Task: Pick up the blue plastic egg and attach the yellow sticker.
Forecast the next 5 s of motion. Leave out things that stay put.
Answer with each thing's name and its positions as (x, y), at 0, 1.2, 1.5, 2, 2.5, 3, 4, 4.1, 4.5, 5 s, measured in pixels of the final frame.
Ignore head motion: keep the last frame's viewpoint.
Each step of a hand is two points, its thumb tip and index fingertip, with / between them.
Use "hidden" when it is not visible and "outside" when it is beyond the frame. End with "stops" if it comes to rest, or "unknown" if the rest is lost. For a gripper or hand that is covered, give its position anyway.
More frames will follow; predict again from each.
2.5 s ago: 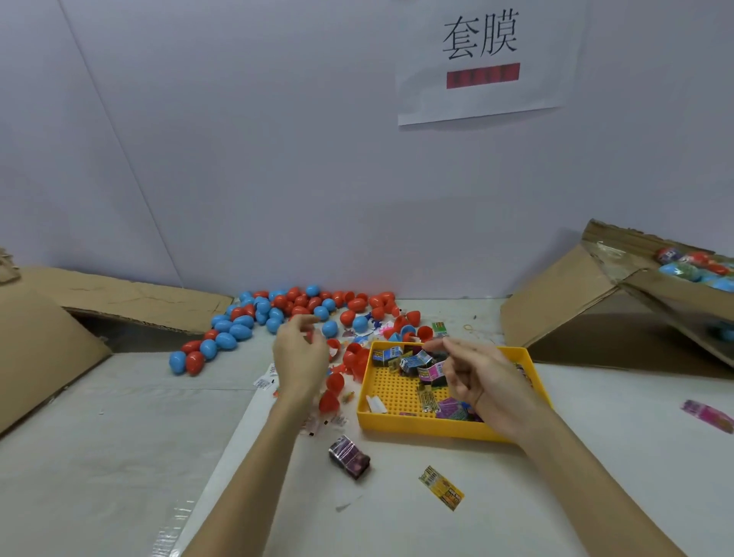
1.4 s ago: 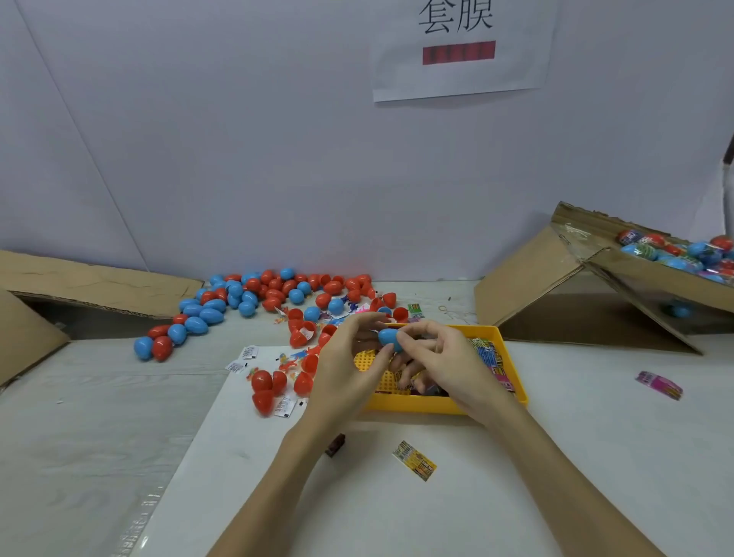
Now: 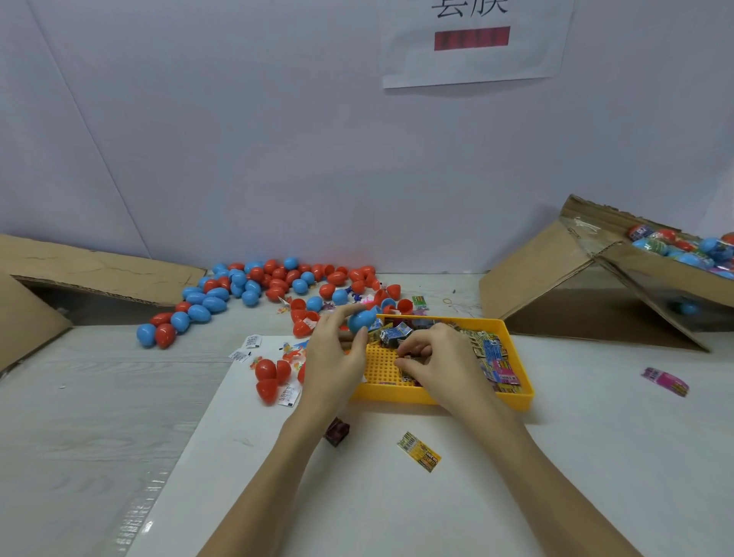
blue plastic egg: (362, 320) (377, 335) (375, 344) (367, 340) (383, 329) (387, 332) (389, 328) (389, 325) (392, 312) (394, 314)
yellow sticker sleeve: hidden (401, 339) (402, 338) (397, 331) (406, 341) (400, 339) (401, 327) (401, 324) (403, 317) (401, 323)
left hand: (364, 327)/(363, 302) (399, 341)/(395, 327) (399, 341)/(394, 340) (389, 326)/(386, 330) (375, 324)/(383, 305) (383, 327)/(383, 311) (396, 338)/(387, 313) (395, 335)/(385, 309) (397, 324)/(391, 293) (387, 321)/(392, 290)
right hand: (395, 358)/(397, 349) (403, 337)/(394, 346) (403, 335)/(393, 346) (393, 338)/(391, 337) (409, 326)/(403, 337) (405, 325)/(399, 336) (404, 333)/(410, 301) (404, 332)/(404, 317) (410, 317)/(402, 310) (401, 313)/(388, 316)

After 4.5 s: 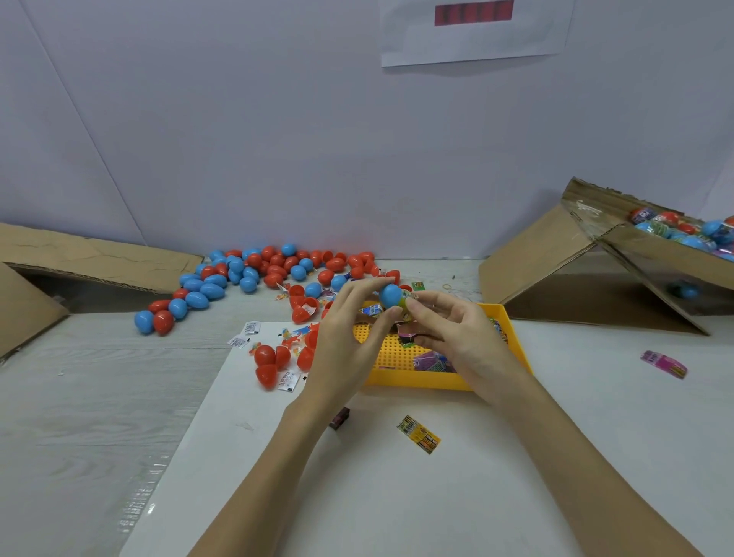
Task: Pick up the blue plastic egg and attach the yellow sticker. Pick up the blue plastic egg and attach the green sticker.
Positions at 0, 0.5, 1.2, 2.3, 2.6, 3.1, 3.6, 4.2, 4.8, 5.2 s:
blue plastic egg: (392, 296) (394, 297) (394, 305) (404, 320) (397, 306) (398, 307) (399, 300) (402, 308) (588, 199) (638, 213)
yellow sticker sleeve: (403, 301) (401, 307) (396, 313) (403, 319) (397, 307) (400, 308) (402, 300) (402, 307) (592, 202) (637, 213)
left hand: (397, 308)/(391, 277) (386, 304)/(392, 273) (382, 301)/(394, 280) (393, 305)/(403, 289) (389, 298)/(398, 283) (381, 294)/(394, 279) (390, 305)/(390, 280) (390, 311)/(390, 290) (382, 325)/(385, 311) (375, 325)/(377, 316)
right hand: (409, 300)/(402, 294) (401, 297)/(388, 300) (399, 304)/(384, 309) (402, 292)/(383, 302) (404, 294)/(389, 302) (393, 313)/(396, 288) (413, 298)/(405, 288) (399, 317)/(404, 297) (555, 194)/(541, 196) (429, 296)/(412, 297)

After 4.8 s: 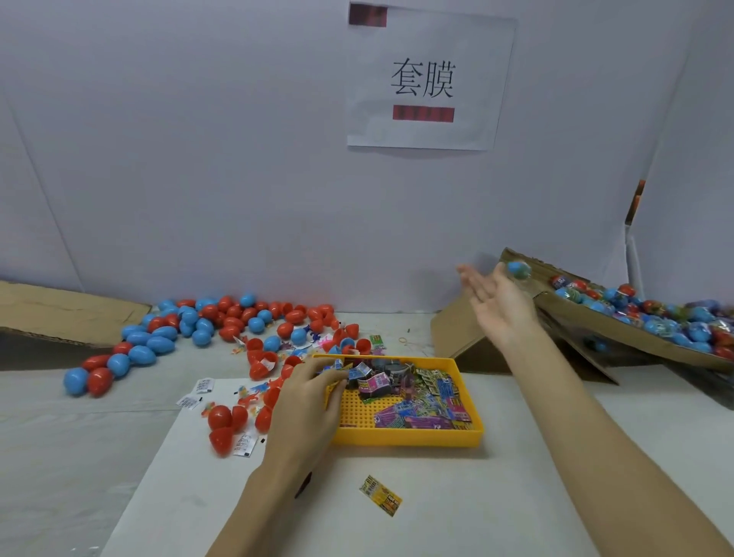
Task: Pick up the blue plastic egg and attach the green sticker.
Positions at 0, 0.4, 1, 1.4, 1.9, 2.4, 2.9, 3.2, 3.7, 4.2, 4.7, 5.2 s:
blue plastic egg: (518, 270) (555, 283) stops
yellow sticker sleeve: (522, 272) (555, 283) stops
blue plastic egg: (272, 343) (272, 343) (303, 354) (327, 362) (359, 373) (359, 374) (355, 375) (347, 370) (340, 369) (344, 373) stops
left hand: (344, 382)/(347, 368) (337, 382)/(339, 373) (282, 329)/(278, 320) (282, 337)/(287, 331) (364, 376)/(362, 356) (363, 380)/(359, 359) (362, 377)/(360, 353) (351, 373)/(351, 352) (342, 365)/(347, 357) (348, 369)/(350, 359) (352, 374)/(353, 362) (353, 374)/(352, 362)
right hand: (492, 266)/(482, 266) (389, 354)/(373, 354) (380, 365)/(367, 369) (379, 367)/(364, 370) (373, 372)/(364, 364) (370, 366)/(364, 361) (367, 369)/(362, 366) (398, 353)/(393, 341) (407, 372)/(414, 369) (432, 384)/(430, 360) (416, 383)/(422, 369) (409, 363)/(413, 369)

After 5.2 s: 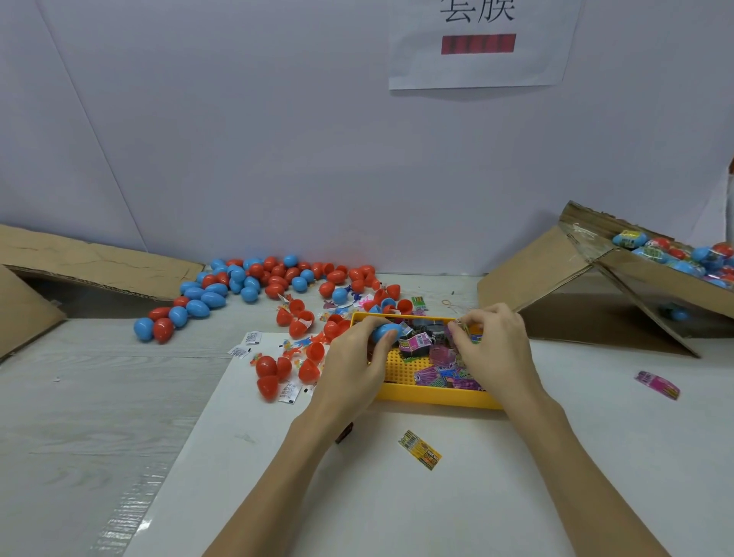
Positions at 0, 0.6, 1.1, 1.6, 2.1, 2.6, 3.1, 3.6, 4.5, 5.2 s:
blue plastic egg: (387, 333) (392, 335) (399, 339) (392, 347) (382, 343) (370, 334) (365, 328) (384, 332) (398, 331) (398, 324)
green-yellow sticker sleeve: (468, 327) (444, 328) (431, 334) (411, 336) (413, 335) (406, 338) (403, 327) (424, 330) (416, 331) (408, 320)
left hand: (394, 331)/(393, 320) (402, 337)/(399, 322) (410, 345)/(407, 325) (412, 354)/(405, 329) (393, 345)/(399, 327) (394, 347)/(394, 337) (399, 337)/(392, 332) (399, 336)/(402, 308) (405, 338)/(397, 312) (398, 329)/(390, 307)
right hand: (453, 323)/(457, 330) (448, 325)/(435, 309) (423, 338)/(429, 327) (415, 336)/(409, 334) (420, 336)/(422, 330) (420, 331)/(418, 327) (421, 320)/(417, 324) (428, 323)/(427, 317) (424, 318)/(417, 324) (412, 325)/(412, 305)

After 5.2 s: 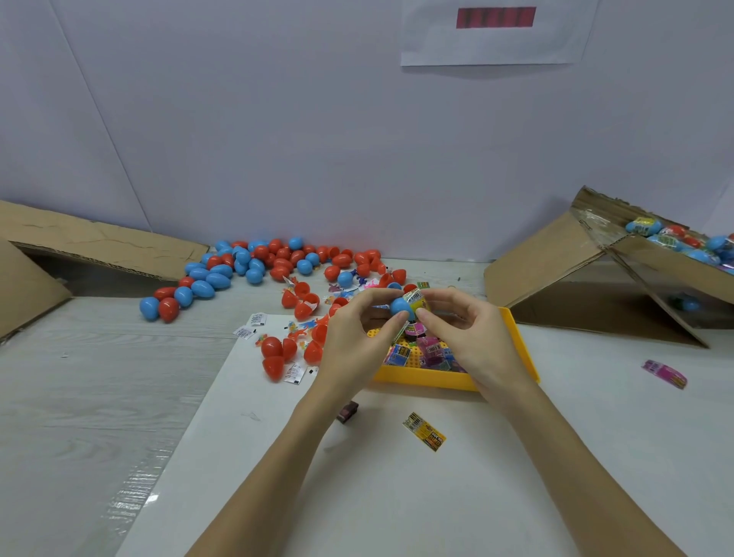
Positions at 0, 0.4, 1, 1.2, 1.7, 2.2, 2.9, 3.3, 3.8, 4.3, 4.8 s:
left hand: (405, 312)/(397, 290) (406, 306)/(393, 280) (405, 310)/(404, 271) (406, 304)/(402, 267) (389, 296)/(403, 274) (395, 298)/(408, 281) (404, 299)/(408, 280) (403, 296)/(405, 277) (389, 298)/(395, 278) (399, 327)/(407, 287) (410, 324)/(405, 291)
right hand: (419, 308)/(419, 289) (427, 303)/(420, 292) (421, 302)/(408, 300) (417, 300)/(404, 305) (406, 306)/(385, 309) (409, 303)/(391, 308) (419, 295)/(403, 294) (416, 297)/(414, 281) (417, 307)/(413, 291) (396, 315)/(408, 295) (401, 314)/(419, 299)

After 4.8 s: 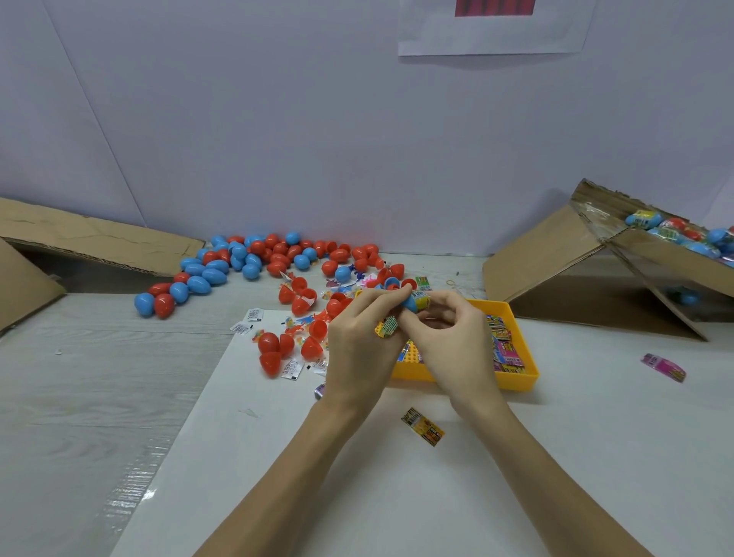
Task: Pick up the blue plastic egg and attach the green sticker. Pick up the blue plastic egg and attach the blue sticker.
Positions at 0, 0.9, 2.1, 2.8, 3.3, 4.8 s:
blue plastic egg: (415, 302) (406, 296) (430, 284) (642, 216) hidden hidden
green-yellow sticker sleeve: (421, 301) (405, 294) (432, 284) (641, 216) hidden hidden
blue plastic egg: (214, 277) (214, 277) (214, 277) (214, 277) (214, 277) (398, 312)
left hand: (409, 319)/(403, 285) (407, 301)/(400, 278) (394, 303)/(398, 289) (398, 328)/(398, 321) (294, 264)/(295, 260) (393, 307)/(393, 293)
right hand: (400, 309)/(417, 294) (418, 304)/(415, 280) (441, 288)/(435, 287) (437, 291)/(419, 292) (433, 295)/(416, 298) (407, 308)/(401, 297)

